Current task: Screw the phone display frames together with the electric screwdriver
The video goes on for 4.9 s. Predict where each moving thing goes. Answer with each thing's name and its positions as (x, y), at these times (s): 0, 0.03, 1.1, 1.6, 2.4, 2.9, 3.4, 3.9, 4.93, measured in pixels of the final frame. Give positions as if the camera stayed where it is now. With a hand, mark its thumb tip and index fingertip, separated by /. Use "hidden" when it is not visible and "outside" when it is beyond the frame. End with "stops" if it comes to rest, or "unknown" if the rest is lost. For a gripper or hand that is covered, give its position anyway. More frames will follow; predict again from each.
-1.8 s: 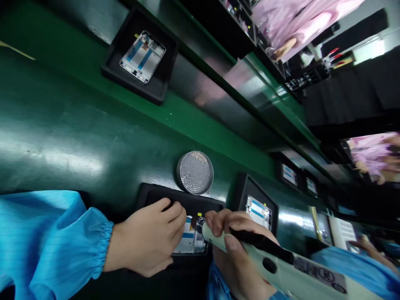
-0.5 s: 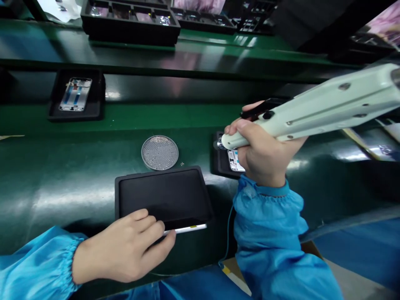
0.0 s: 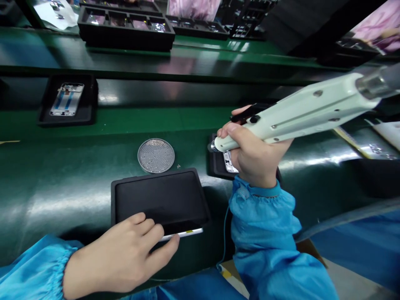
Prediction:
pale green electric screwdriver: (297, 112) (298, 113) (297, 114) (298, 113) (297, 112) (296, 113) (281, 119) (267, 123) (264, 121)
phone display frame: (166, 232) (166, 232) (171, 232) (171, 229) (171, 230) (170, 228) (147, 243) (157, 294) (158, 290)
left hand: (154, 246)/(176, 235) (154, 246)/(176, 235) (161, 247)/(185, 235) (159, 246)/(179, 236) (160, 250)/(177, 240) (151, 240)/(177, 230) (153, 226)/(171, 223) (149, 282)/(183, 287) (148, 284)/(194, 282)
right hand: (227, 124)/(237, 114) (226, 124)/(237, 114) (227, 125)/(236, 115) (228, 125)/(234, 115) (229, 125)/(237, 116) (229, 126)/(238, 117) (222, 129)/(231, 121) (219, 131)/(228, 123) (217, 132)/(225, 122)

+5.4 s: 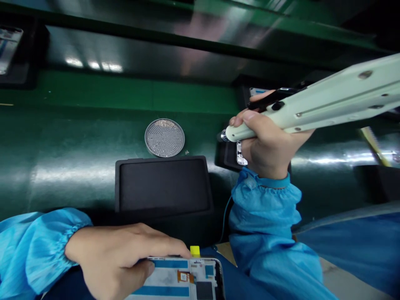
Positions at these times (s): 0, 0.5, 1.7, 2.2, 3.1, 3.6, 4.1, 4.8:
pale green electric screwdriver: (319, 102) (320, 101) (331, 97) (333, 89) (337, 76) (391, 70) (355, 81) (208, 93)
phone display frame: (166, 281) (168, 282) (156, 180) (137, 106) (102, 69) stops
black tray: (163, 186) (163, 186) (162, 188) (145, 112) (105, 72) stops
phone display frame: (258, 92) (258, 92) (258, 92) (258, 92) (251, 82) (202, 88) (168, 215) (166, 196)
black tray: (252, 91) (252, 91) (252, 91) (252, 91) (245, 87) (192, 96) (166, 205) (174, 203)
left hand: (151, 265)/(196, 270) (154, 268)/(187, 276) (148, 167)/(147, 160) (124, 103)/(119, 93) (219, 109)/(220, 99) (155, 128)/(155, 125) (148, 228)/(145, 222) (163, 203)/(167, 193)
right hand: (244, 114)/(255, 102) (244, 113)/(255, 104) (267, 97)/(277, 96) unknown

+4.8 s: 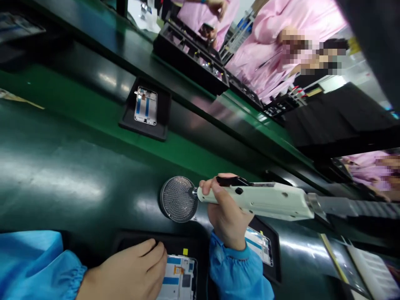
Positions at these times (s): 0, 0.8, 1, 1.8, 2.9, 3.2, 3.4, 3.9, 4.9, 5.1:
pale green electric screwdriver: (262, 199) (248, 195) (248, 195) outside outside outside outside outside outside outside
phone display frame: (168, 277) (169, 278) (169, 278) (167, 275) (166, 277) (166, 277) (166, 278) (167, 278) outside outside
left hand: (157, 285)/(164, 269) (158, 291)/(163, 277) (156, 293)/(164, 279) outside/(161, 267) outside/(160, 270) outside/(160, 271) (162, 299)/(160, 272) outside/(163, 273) outside outside
right hand: (214, 184)/(222, 177) (206, 182)/(213, 176) (205, 182)/(213, 176) (249, 269)/(258, 250) (208, 268)/(213, 252) (203, 268)/(209, 254) (199, 271)/(205, 260) (195, 271)/(200, 265) (339, 267)/(375, 278) (343, 272)/(387, 287)

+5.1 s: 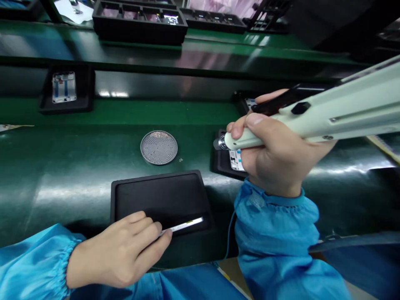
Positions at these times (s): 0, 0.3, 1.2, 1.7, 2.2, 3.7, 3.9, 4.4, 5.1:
pale green electric screwdriver: (325, 115) (316, 117) (322, 110) (331, 104) (337, 101) (317, 108) stops
left hand: (156, 246)/(170, 234) (157, 248)/(172, 236) (157, 252)/(174, 238) (159, 251)/(180, 237) (160, 249)/(184, 235) (160, 253)/(181, 240) stops
right hand: (248, 121)/(270, 109) (244, 122)/(265, 110) (238, 121)/(257, 107) (238, 120)/(259, 108) (236, 118)/(253, 108) (234, 122)/(251, 113) (234, 122)/(249, 110) (234, 122)/(250, 114) (234, 123)/(258, 109)

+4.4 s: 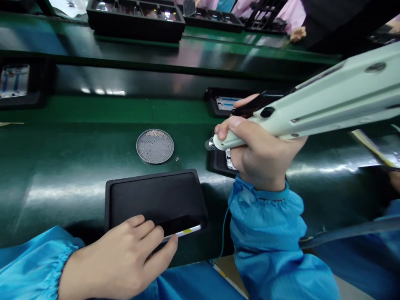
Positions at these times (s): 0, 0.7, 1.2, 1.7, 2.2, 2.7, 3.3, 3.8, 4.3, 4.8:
pale green electric screwdriver: (312, 106) (311, 105) (319, 103) (319, 102) (321, 102) (323, 103) (300, 100) (288, 97) (321, 92) (301, 98)
phone display frame: (166, 232) (166, 233) (166, 234) (167, 234) (166, 217) (155, 208) (123, 94) (111, 96) stops
black tray: (156, 205) (156, 205) (156, 205) (156, 205) (156, 205) (158, 211) (121, 96) (110, 98) stops
phone display frame: (229, 103) (229, 103) (229, 103) (229, 103) (229, 103) (229, 103) (229, 103) (236, 72) hidden (154, 223)
black tray: (227, 103) (227, 103) (227, 103) (227, 103) (227, 103) (227, 103) (227, 103) (227, 82) (200, 85) (157, 213)
left hand: (158, 250)/(176, 237) (156, 251)/(177, 238) (153, 245)/(183, 231) (151, 252)/(185, 235) (155, 228)/(175, 216) (145, 181)/(147, 180) (114, 88)/(108, 79) (193, 118)/(193, 110) (148, 133)/(148, 130) (129, 243)/(131, 236)
right hand: (228, 121)/(244, 112) (229, 121)/(252, 107) (227, 120)/(241, 110) (228, 121)/(242, 112) (227, 119)/(241, 114) (237, 113)/(248, 105) (256, 94)/(263, 93) (259, 92)/(256, 100) (277, 89)/(282, 89) (250, 99)/(263, 100)

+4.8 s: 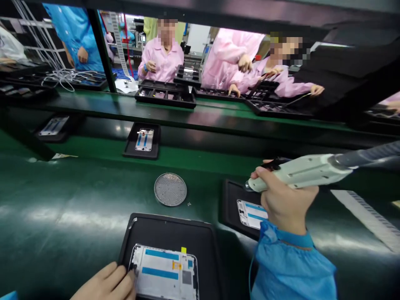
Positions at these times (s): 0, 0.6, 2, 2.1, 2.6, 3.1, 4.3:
pale green electric screwdriver: (299, 172) (204, 161) (186, 209) (185, 211) (179, 211) (179, 211) (267, 195)
phone display frame: (164, 273) (164, 243) (165, 240) (164, 241) (166, 243) (166, 244) (157, 251)
black tray: (170, 260) (165, 248) stops
left hand: (133, 295)/(136, 286) (164, 255)/(168, 245) (165, 270)/(169, 235) (165, 271)/(170, 237) (166, 273)/(171, 237) (166, 273)/(170, 237) (152, 272)/(168, 260)
right hand: (257, 165)/(267, 167) (180, 164)/(185, 159) (174, 216)/(172, 201) (172, 217)/(168, 202) (171, 215)/(167, 201) (170, 216)/(166, 202) (238, 185)/(245, 177)

